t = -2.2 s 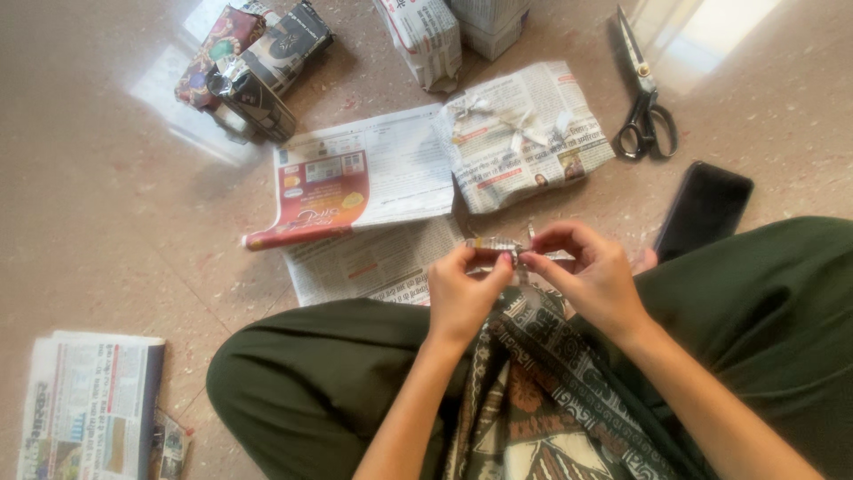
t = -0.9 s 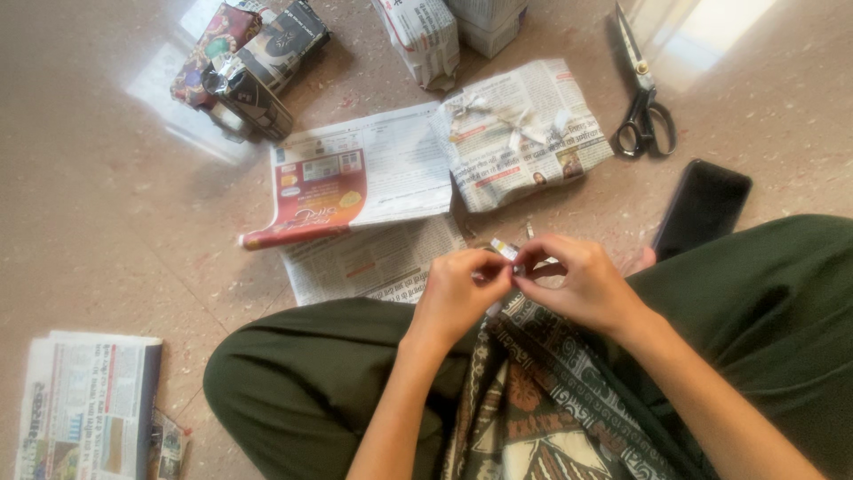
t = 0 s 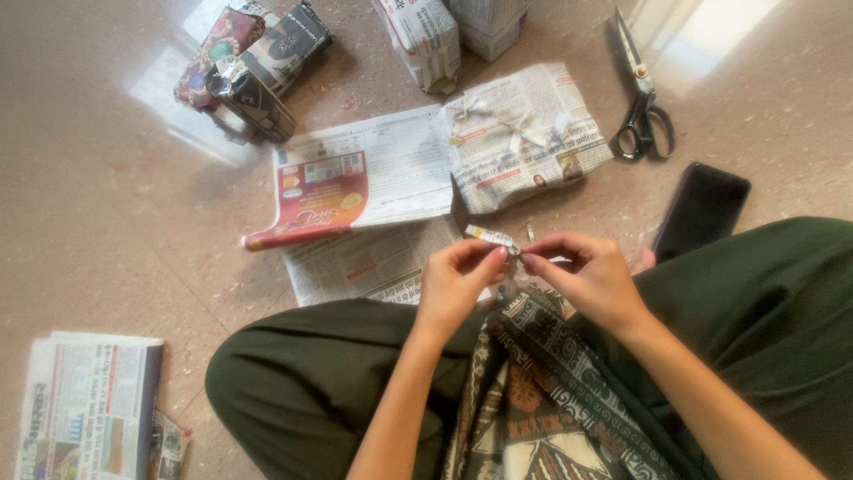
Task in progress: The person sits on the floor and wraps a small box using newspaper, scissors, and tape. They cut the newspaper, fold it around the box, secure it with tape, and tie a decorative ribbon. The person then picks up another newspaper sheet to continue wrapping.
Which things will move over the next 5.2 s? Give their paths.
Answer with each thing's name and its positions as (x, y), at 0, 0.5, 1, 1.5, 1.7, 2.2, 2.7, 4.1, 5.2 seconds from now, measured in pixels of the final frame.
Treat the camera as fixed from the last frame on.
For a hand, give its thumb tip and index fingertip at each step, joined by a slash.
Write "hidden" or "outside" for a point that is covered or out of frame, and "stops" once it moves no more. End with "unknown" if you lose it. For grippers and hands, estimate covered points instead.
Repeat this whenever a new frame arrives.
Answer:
small twisted newspaper ribbon strip: (512, 251) (515, 261) (507, 256) (511, 257) (517, 258) (519, 265) (526, 269) (519, 261) (523, 271)
left hand: (499, 256)/(501, 251) (497, 252)/(496, 246) (494, 253)/(490, 250) (501, 259)/(498, 252) (503, 264)/(500, 258) (505, 269)/(503, 260) (513, 275)/(511, 262) (506, 262)/(506, 254) (518, 262)/(518, 254)
right hand: (531, 265)/(525, 250) (534, 262)/(530, 255) (527, 267)/(518, 244) (528, 265)/(522, 250) (531, 261)/(523, 250) (519, 282)/(513, 262) (523, 284)/(522, 269) (532, 271)/(528, 260) (535, 256)/(525, 244)

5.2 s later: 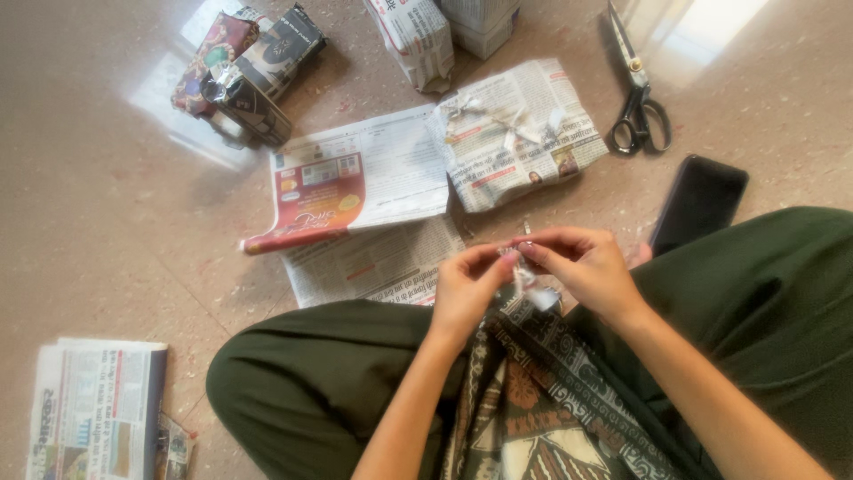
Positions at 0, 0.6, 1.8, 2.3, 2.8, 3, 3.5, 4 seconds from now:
right hand: (531, 251)/(521, 240) (533, 250)/(524, 241) (530, 249)/(523, 242) (518, 269)/(517, 250) (519, 272)/(515, 257) (526, 259)/(515, 250) (516, 275)/(508, 257) (536, 257)/(521, 259)

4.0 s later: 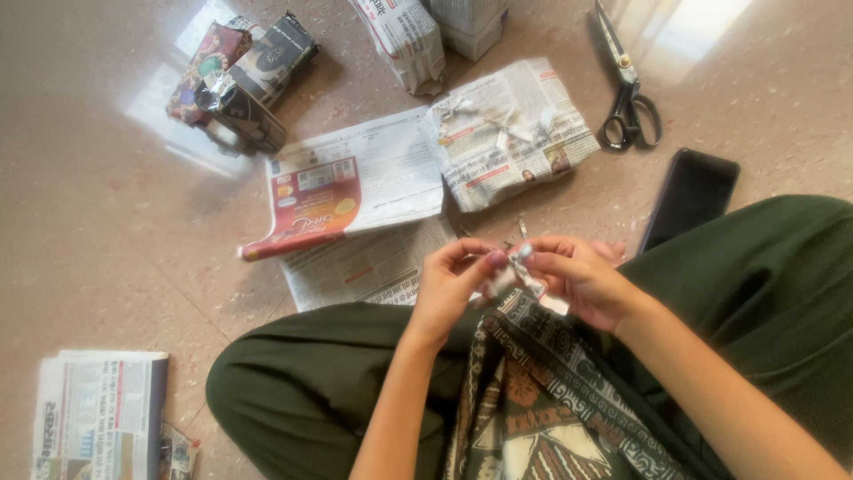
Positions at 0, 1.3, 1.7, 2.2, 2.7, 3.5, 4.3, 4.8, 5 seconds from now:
small twisted newspaper ribbon strip: (518, 271) (507, 259) (512, 256) (507, 263) (528, 252) hidden hidden hidden hidden
folded newspaper sheet with red advertisement: (349, 180) (349, 180) (349, 180) (349, 180) (349, 180) (349, 180) (349, 180) (355, 178) (357, 198)
left hand: (499, 260)/(503, 253) (478, 247)/(481, 254) (491, 266)/(494, 253) (504, 260)/(502, 248) (473, 250)/(479, 244) (485, 291)/(480, 248) (488, 189)/(446, 179) (450, 200)/(451, 150) (438, 222)/(451, 180)
right hand: (529, 257)/(514, 260) (522, 250)/(509, 243) (529, 252)/(523, 240) (523, 260)/(511, 244) (543, 248)/(539, 242) (515, 276)/(498, 249) (548, 142)/(548, 120) (551, 135)/(573, 88) (545, 149)/(558, 110)

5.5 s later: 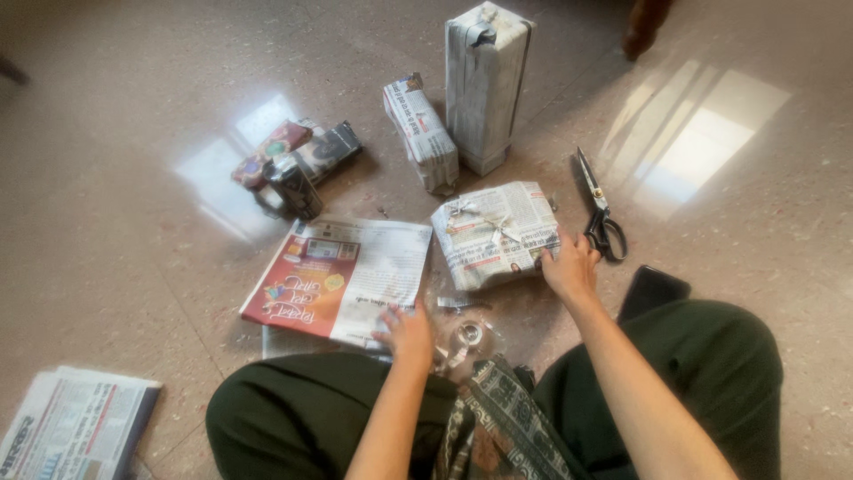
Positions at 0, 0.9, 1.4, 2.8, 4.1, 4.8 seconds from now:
flat newspaper-wrapped box with two bows: (497, 235) (502, 257) (486, 237) (487, 157) stops
left hand: (422, 331)/(417, 295) (455, 310)/(459, 290) (458, 270)/(437, 260) (431, 212)/(424, 185) (447, 216)/(457, 216) (450, 218)/(446, 212)
right hand: (542, 253)/(557, 228) (470, 245)/(479, 230) (516, 230)/(550, 207) (549, 181)/(547, 170) (542, 175)/(542, 177) (534, 180)/(544, 165)

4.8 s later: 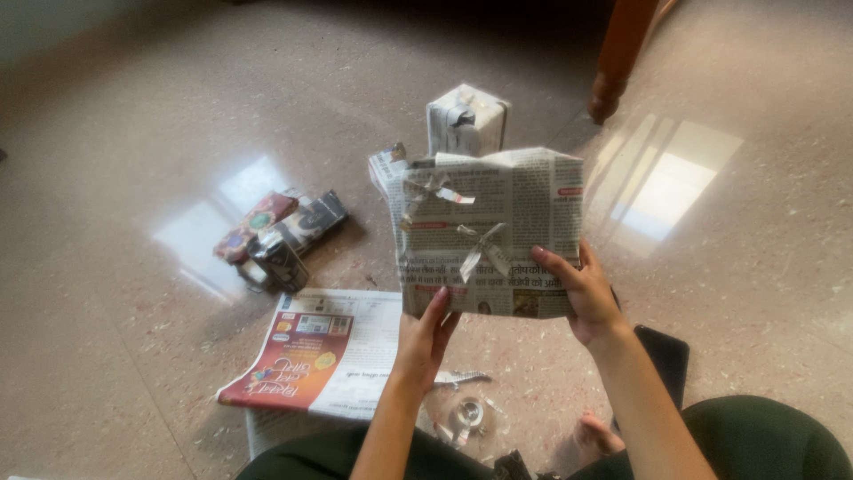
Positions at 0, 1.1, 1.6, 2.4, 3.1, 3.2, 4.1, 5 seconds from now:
flat newspaper-wrapped box with two bows: (489, 235) (417, 270) (442, 259) (483, 241) (478, 240) (478, 239) (466, 233) (445, 240)
left hand: (446, 295)/(440, 281) (436, 298)/(463, 283) (431, 290)/(448, 270) (435, 293)/(446, 275) (450, 296)/(444, 278) (443, 292)/(442, 277) (447, 293)/(443, 273) (429, 288)/(426, 280)
right hand: (535, 258)/(541, 234) (449, 342)/(456, 279) (471, 340)/(466, 265) (534, 279)/(515, 259) (534, 253)/(520, 253) (534, 252)/(521, 253) (521, 271)/(520, 259) (514, 272)/(509, 280)

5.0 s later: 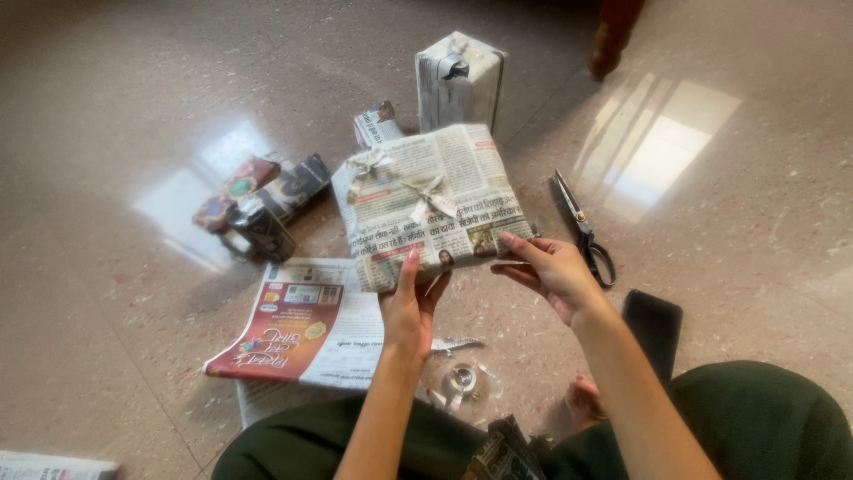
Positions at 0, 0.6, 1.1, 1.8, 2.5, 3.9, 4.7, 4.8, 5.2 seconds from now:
flat newspaper-wrapped box with two bows: (433, 207) (438, 208) (419, 200) (467, 207) (473, 206) (503, 223) (523, 235) stops
left hand: (418, 257)/(415, 249) (413, 251)/(418, 249) (415, 255)/(408, 242) (455, 280)/(443, 252) (454, 279)/(450, 253) (483, 301)/(474, 269) (502, 306)/(494, 291) (505, 308)/(497, 297) (498, 304)/(486, 288)
right hand: (506, 239)/(501, 247) (510, 235)/(506, 240) (515, 230)/(514, 201) (501, 259)/(490, 223) (489, 271)/(476, 248) (513, 242)/(517, 222) (545, 219)/(560, 200) (539, 223)/(558, 199) (553, 210)/(571, 203)

